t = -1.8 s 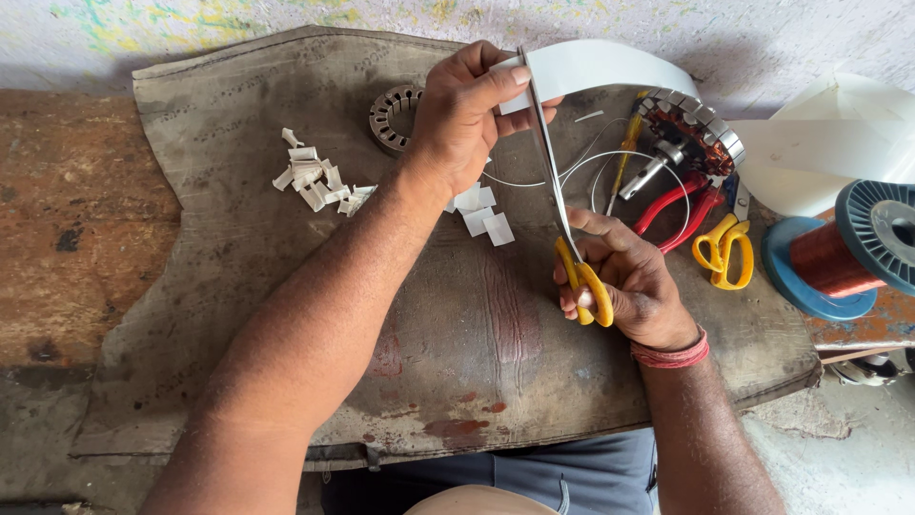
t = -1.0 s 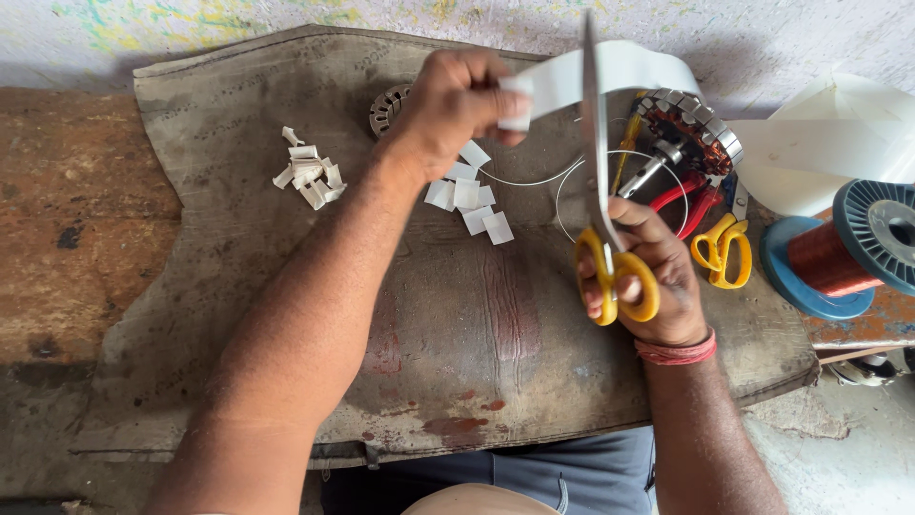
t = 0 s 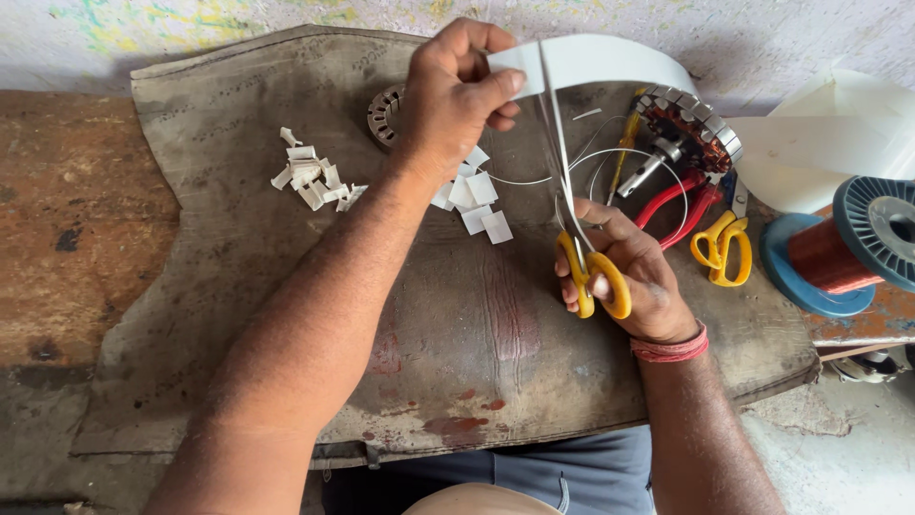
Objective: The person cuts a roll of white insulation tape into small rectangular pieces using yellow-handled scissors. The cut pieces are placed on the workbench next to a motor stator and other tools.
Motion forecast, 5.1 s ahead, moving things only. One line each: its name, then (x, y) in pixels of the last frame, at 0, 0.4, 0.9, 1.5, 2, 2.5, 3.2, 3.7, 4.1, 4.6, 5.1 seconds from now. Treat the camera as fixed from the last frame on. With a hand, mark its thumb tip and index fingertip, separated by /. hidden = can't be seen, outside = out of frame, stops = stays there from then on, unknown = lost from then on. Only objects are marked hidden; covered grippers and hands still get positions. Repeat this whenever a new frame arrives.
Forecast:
long white insulation strip: (600, 59) (600, 62) (600, 64) (599, 63) (599, 62) (596, 59) (594, 58) (591, 59) (582, 52) (597, 64) (597, 64)
small white insulation piece: hidden hidden hidden hidden hidden (507, 81) (501, 83) (477, 168) stops
left hand: (514, 72)/(508, 46) (523, 78)/(515, 54) (523, 79)/(518, 56) (524, 80)/(519, 57) (524, 80)/(516, 57) (519, 69)/(515, 73) (515, 78)/(507, 82) (490, 102)/(483, 89) (491, 53)/(489, 28) (520, 79)/(517, 55) (522, 78)/(519, 57)
right hand: (596, 283)/(569, 208) (578, 287)/(563, 210) (577, 287)/(562, 211) (578, 288)/(563, 211) (576, 290)/(564, 212) (591, 292)/(566, 213) (583, 285)/(571, 215) (592, 282)/(573, 209) (599, 279)/(562, 213) (576, 285)/(561, 208) (574, 286)/(562, 208)

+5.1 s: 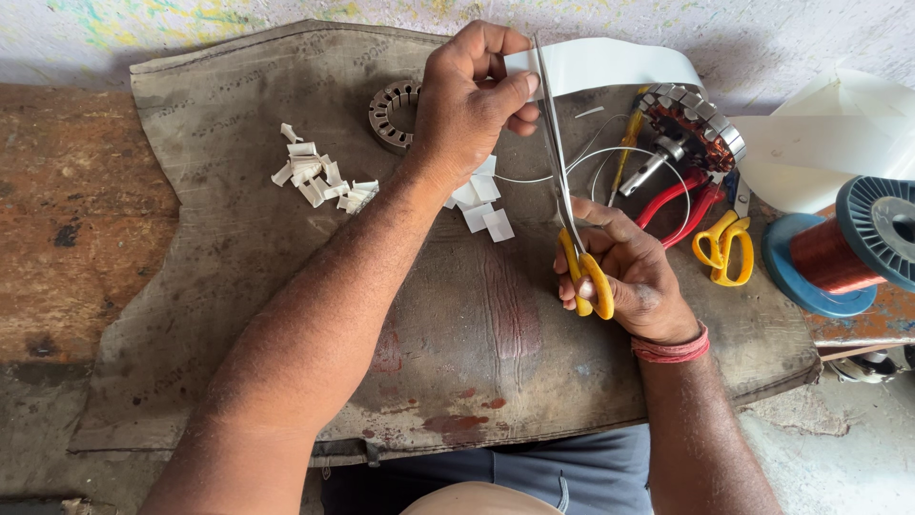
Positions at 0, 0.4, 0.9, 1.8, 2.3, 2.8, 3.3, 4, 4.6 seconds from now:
large yellow-handled scissors: (572, 230) (572, 231) (573, 232) (573, 231) (571, 231) (646, 204) (899, 181) (590, 259) (562, 223)
long white insulation strip: (606, 60) (607, 60) (608, 59) (609, 54) (610, 50) (589, 33) (667, 105) (693, 100) (719, 102)
small white insulation piece: hidden hidden hidden (527, 70) (517, 77) (465, 30) (476, 62) (498, 51) (466, 35)
left hand: (529, 74)/(527, 52) (530, 74)/(527, 52) (531, 75)/(528, 56) (534, 71)/(529, 63) (525, 71)/(516, 68) (470, 27)/(466, 25) (477, 70)/(469, 77) (506, 48)/(503, 55) (483, 35)/(478, 37)
right hand: (580, 285)/(568, 206) (579, 286)/(567, 206) (583, 289)/(569, 208) (589, 289)/(574, 210) (584, 287)/(573, 214) (686, 199)/(657, 176) outside (625, 309)/(591, 248) (593, 268)/(547, 215)

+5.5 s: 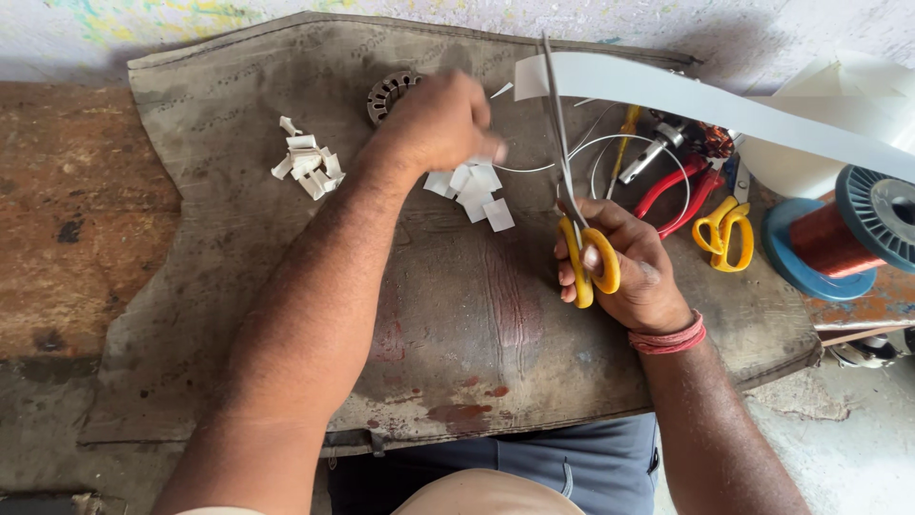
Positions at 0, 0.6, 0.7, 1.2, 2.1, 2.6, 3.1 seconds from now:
long white insulation strip: (701, 100) (689, 100) (691, 81) (694, 64) (699, 72) stops
left hand: (505, 146)/(487, 128) (516, 82)/(511, 71) (516, 81)/(511, 70) (529, 83)/(521, 75) stops
right hand: (588, 249)/(562, 208) (576, 261)/(558, 212) (575, 263)/(556, 212) (574, 265)/(558, 206) (567, 265)/(562, 191) (566, 268)/(561, 193) (561, 271)/(562, 195)

